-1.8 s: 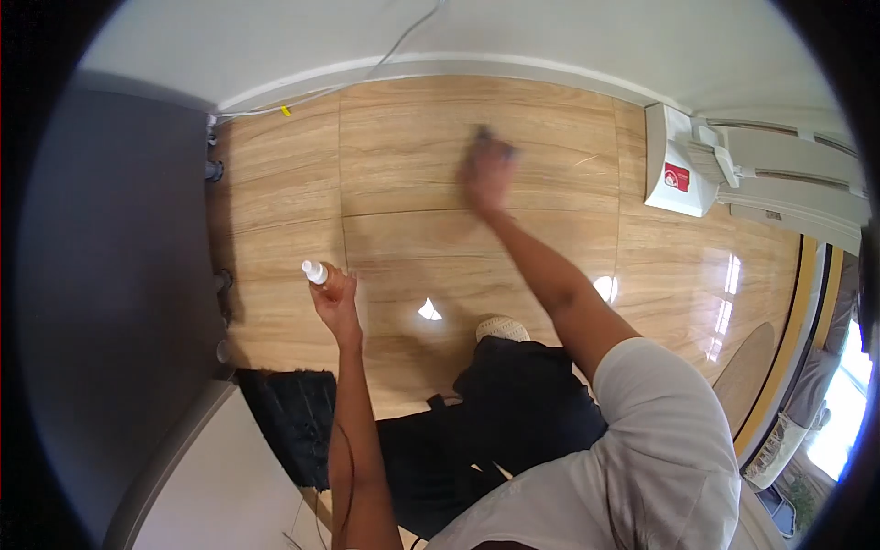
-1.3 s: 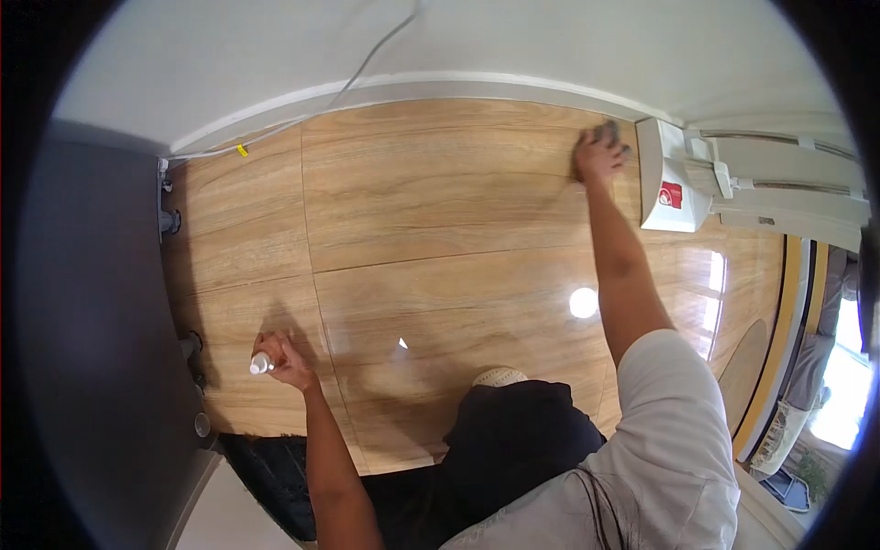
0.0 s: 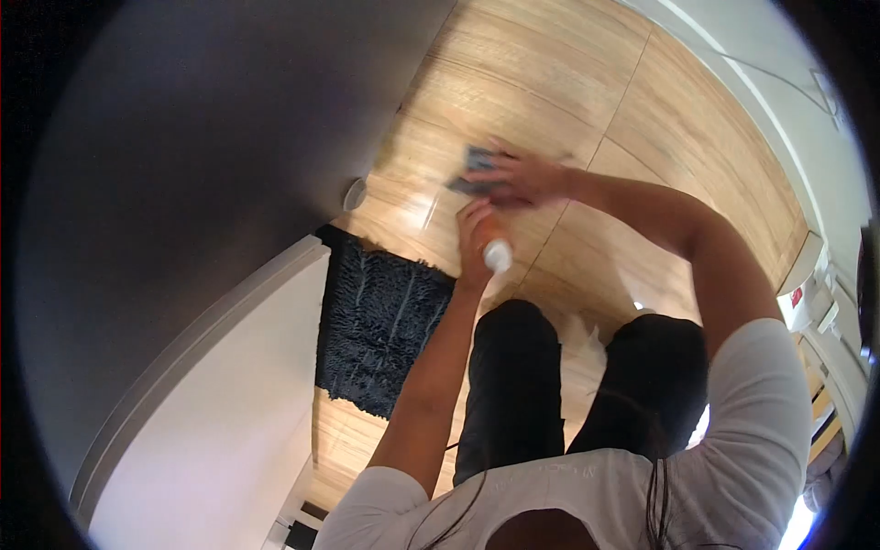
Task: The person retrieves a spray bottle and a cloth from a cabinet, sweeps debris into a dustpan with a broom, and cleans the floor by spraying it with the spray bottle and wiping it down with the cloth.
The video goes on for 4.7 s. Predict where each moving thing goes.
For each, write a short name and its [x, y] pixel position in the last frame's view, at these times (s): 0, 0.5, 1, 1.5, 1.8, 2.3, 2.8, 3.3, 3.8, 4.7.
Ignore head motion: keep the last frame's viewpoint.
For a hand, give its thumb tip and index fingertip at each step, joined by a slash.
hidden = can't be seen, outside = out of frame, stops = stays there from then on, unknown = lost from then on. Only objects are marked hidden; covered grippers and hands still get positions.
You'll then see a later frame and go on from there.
orange spray bottle: [492, 241] [409, 300] [418, 290] [710, 292] [761, 285] [777, 301] stops
gray cloth: [478, 172] [428, 240] [722, 298] [730, 236] [761, 341] [801, 234] [777, 343] hidden hidden [797, 270]
white broom with metal handle: [828, 313] [828, 313] [828, 313] [828, 313] [828, 313] [828, 313] [828, 313] [828, 313] [826, 347] [833, 300]
left hand: [512, 233]/[491, 210] [425, 275]/[403, 268] [429, 268]/[413, 260] [678, 274]/[678, 250] [735, 273]/[739, 250] [718, 249]/[736, 231] unknown
right hand: [506, 209]/[476, 196] [438, 271]/[426, 259] [717, 288]/[721, 289] [717, 249]/[725, 231] [757, 330]/[763, 332] [793, 229]/[802, 227] [770, 343]/[779, 341] [804, 267]/[809, 263] [800, 269]/[803, 263] [796, 271]/[798, 264]

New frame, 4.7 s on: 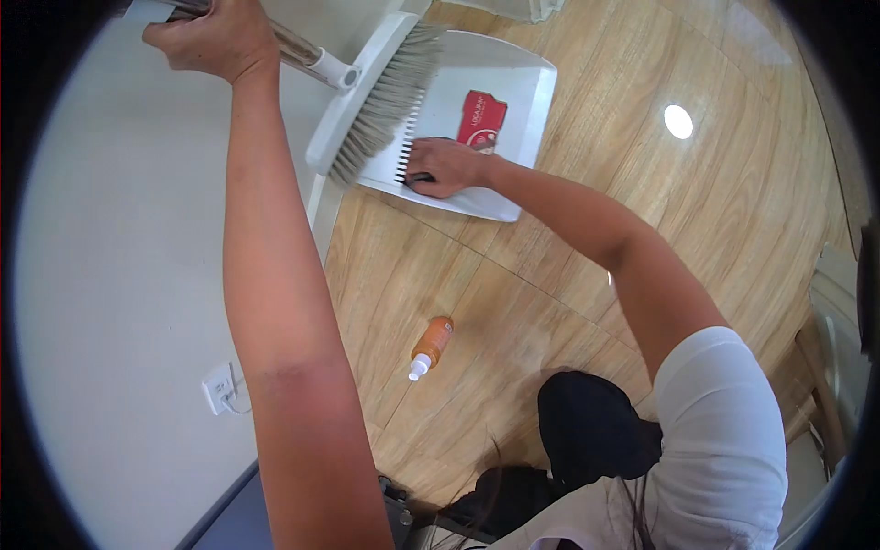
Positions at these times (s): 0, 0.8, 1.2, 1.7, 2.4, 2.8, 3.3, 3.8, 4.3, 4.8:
gray cloth: [418, 176] [434, 96] [475, 121] [487, 210] [434, 161] [488, 226] [592, 143] [503, 242] [700, 136] hidden
white broom with metal handle: [369, 99] [355, 127] [357, 134] [353, 140] [357, 136] [356, 141] [358, 146] [354, 160] [345, 155] [352, 129]
white dustpan with red label: [470, 124] [470, 124] [470, 124] [470, 124] [470, 124] [470, 124] [470, 124] [470, 124] [471, 190] [467, 142]
left hand: outside/[177, 19] [197, 52]/[185, 60] [183, 79]/[167, 91] [192, 72]/[173, 85] [203, 70]/[181, 84] [195, 69]/[178, 85] [189, 79]/[173, 92] [155, 102]/[143, 108] [130, 152]/[121, 171] [78, 202]/[52, 236]
right hand: [416, 186]/[407, 177] [415, 136]/[411, 116] [467, 171]/[469, 134] [485, 231]/[479, 216] [413, 189]/[403, 163] [498, 259]/[492, 246] [597, 153]/[588, 132] [513, 270]/[496, 262] [682, 138]/[694, 122] [461, 11]/outside

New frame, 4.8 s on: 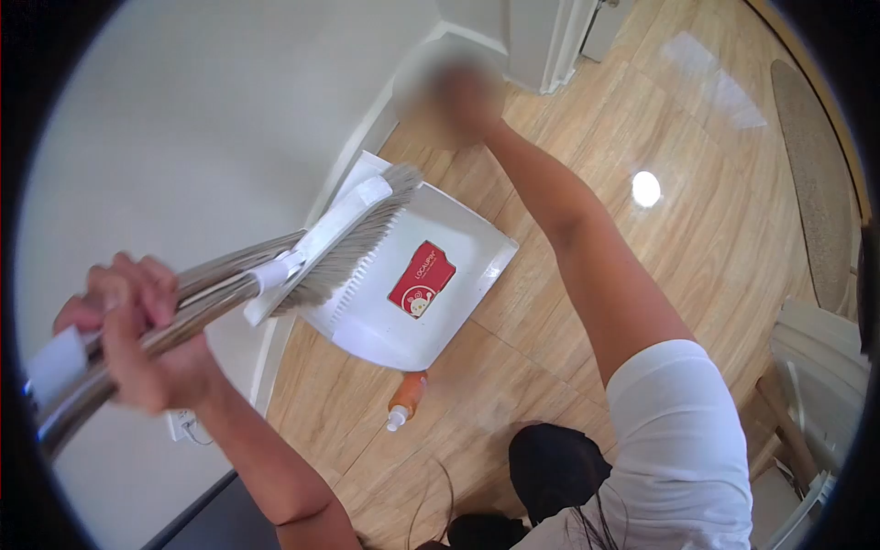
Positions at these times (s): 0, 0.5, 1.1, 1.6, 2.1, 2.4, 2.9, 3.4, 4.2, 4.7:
orange spray bottle: [407, 396] [407, 396] [407, 396] [407, 396] [407, 396] [407, 396] [407, 396] [407, 396] [403, 458] [376, 494]
gray cloth: hidden hidden [642, 141] [485, 330] [645, 215] [647, 213] [651, 210] [470, 291] [374, 279] [408, 422]
white broom with metal handle: [327, 245] [341, 226] [440, 116] [434, 114] [436, 115] [438, 111] [435, 114] [397, 161] [443, 110] [443, 110]
white dustpan with red label: [411, 275] [399, 265] [501, 171] [502, 163] [501, 164] [501, 165] [506, 161] [510, 168] stops
right hand: [439, 100]/[436, 74] [412, 228]/[407, 221] [632, 153]/[633, 141] [483, 362]/[477, 347] [627, 234]/[632, 219] unknown

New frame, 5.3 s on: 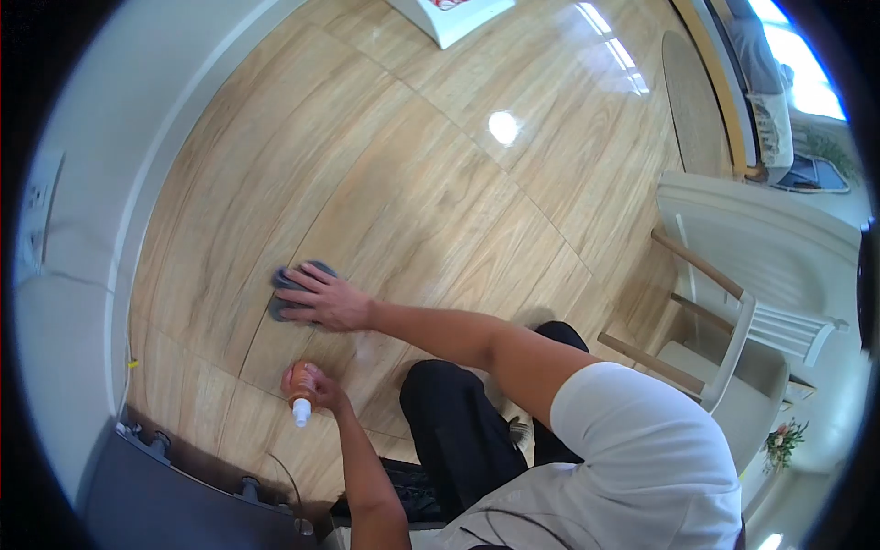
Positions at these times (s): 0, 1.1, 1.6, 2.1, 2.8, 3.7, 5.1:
orange spray bottle: [303, 389] [529, 218] [533, 222] [492, 379] [403, 498] [399, 494] [400, 491]
gray cloth: [298, 290] [658, 172] [645, 186] [460, 339] [335, 445] [419, 453] [588, 337]
left hand: [305, 364]/[289, 372] [536, 211]/[522, 199] [542, 219]/[525, 203] [492, 347]/[474, 355] [394, 481]/[387, 493] [390, 477]/[387, 488] [402, 476]/[392, 489]
right hand: [311, 326]/[282, 317] [650, 174]/[659, 165] [636, 188]/[646, 178] [463, 377]/[444, 376] [344, 459]/[334, 450] [434, 466]/[427, 466] [580, 341]/[585, 334]

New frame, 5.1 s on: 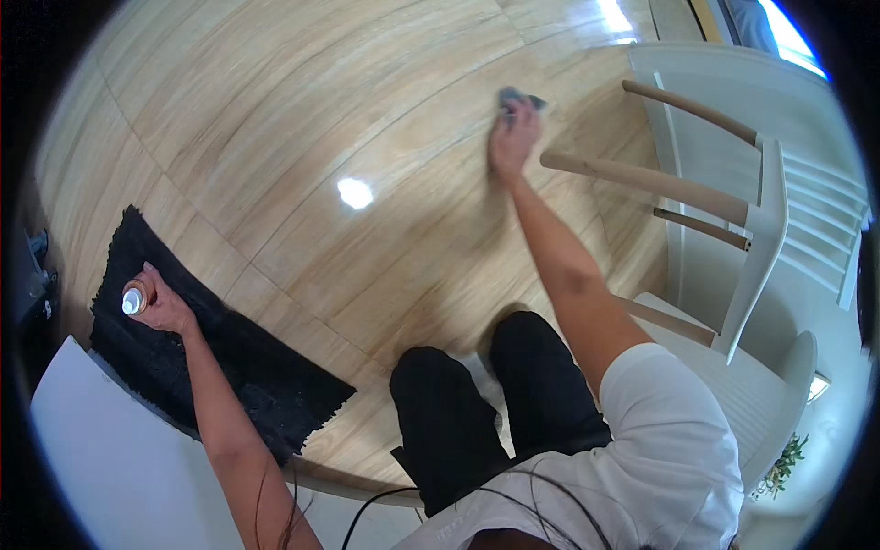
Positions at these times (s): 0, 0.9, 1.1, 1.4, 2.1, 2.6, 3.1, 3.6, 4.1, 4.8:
orange spray bottle: [139, 293] [516, 222] [514, 224] [520, 220] [393, 410] [393, 455] [410, 448] [415, 443] [528, 326] [523, 316]
gray cloth: [517, 106] [590, 106] [652, 136] [615, 133] [327, 179] [426, 348] [312, 464] [590, 273] [581, 197] [623, 202]
left hand: [149, 262]/[134, 286] [531, 214]/[516, 198] [526, 215]/[516, 196] [535, 212]/[521, 199] [401, 385]/[379, 395] [392, 438]/[375, 447] [407, 429]/[391, 430] [424, 425]/[407, 428] [538, 318]/[531, 311] [535, 312]/[528, 303]
right hand: [502, 113]/[511, 99] [588, 119]/[588, 106] [643, 136]/[649, 131] [630, 191]/[632, 190] [322, 197]/[309, 184] [415, 362]/[416, 357] [338, 472]/[327, 472] [578, 269]/[588, 265] [568, 207]/[574, 196] [615, 200]/[624, 194]

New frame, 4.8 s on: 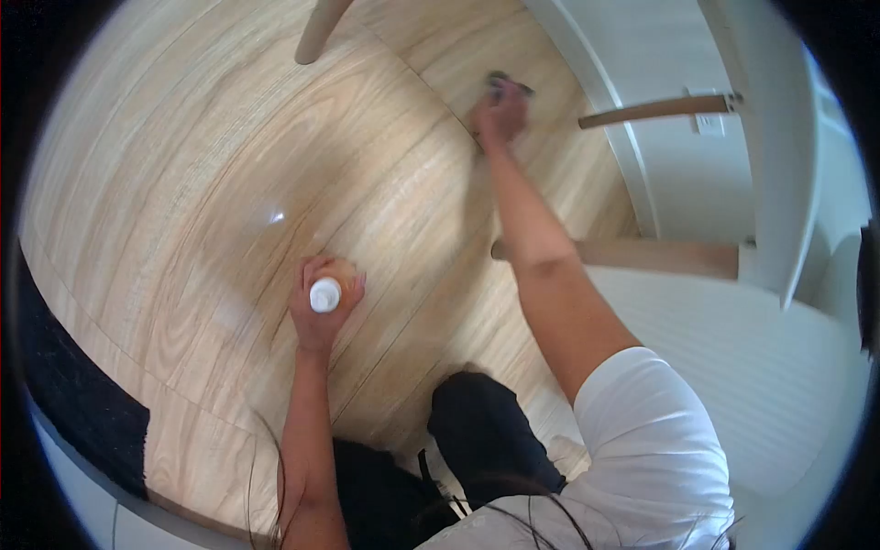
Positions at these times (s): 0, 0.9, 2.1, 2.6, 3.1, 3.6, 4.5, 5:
orange spray bottle: [331, 287] [411, 318] [296, 513] [278, 517] [280, 516] [282, 511] [278, 514] [279, 517]
gray cloth: [505, 89] [591, 153] [270, 458] [205, 282] [172, 293] [164, 493] [156, 409] [141, 314]
left hand: [359, 278]/[332, 261] [432, 309]/[411, 291] [302, 493]/[283, 501] [277, 496]/[256, 507] [277, 499]/[260, 508] [279, 494]/[260, 502] [277, 500]/[259, 510] [277, 500]/[258, 511]
right hand: [488, 89]/[500, 78] [575, 159]/[584, 147] [291, 472]/[271, 470] [203, 306]/[195, 279] [167, 311]/[157, 288] [184, 507]/[171, 505] [152, 409]/[141, 401] [132, 319]/[124, 311]

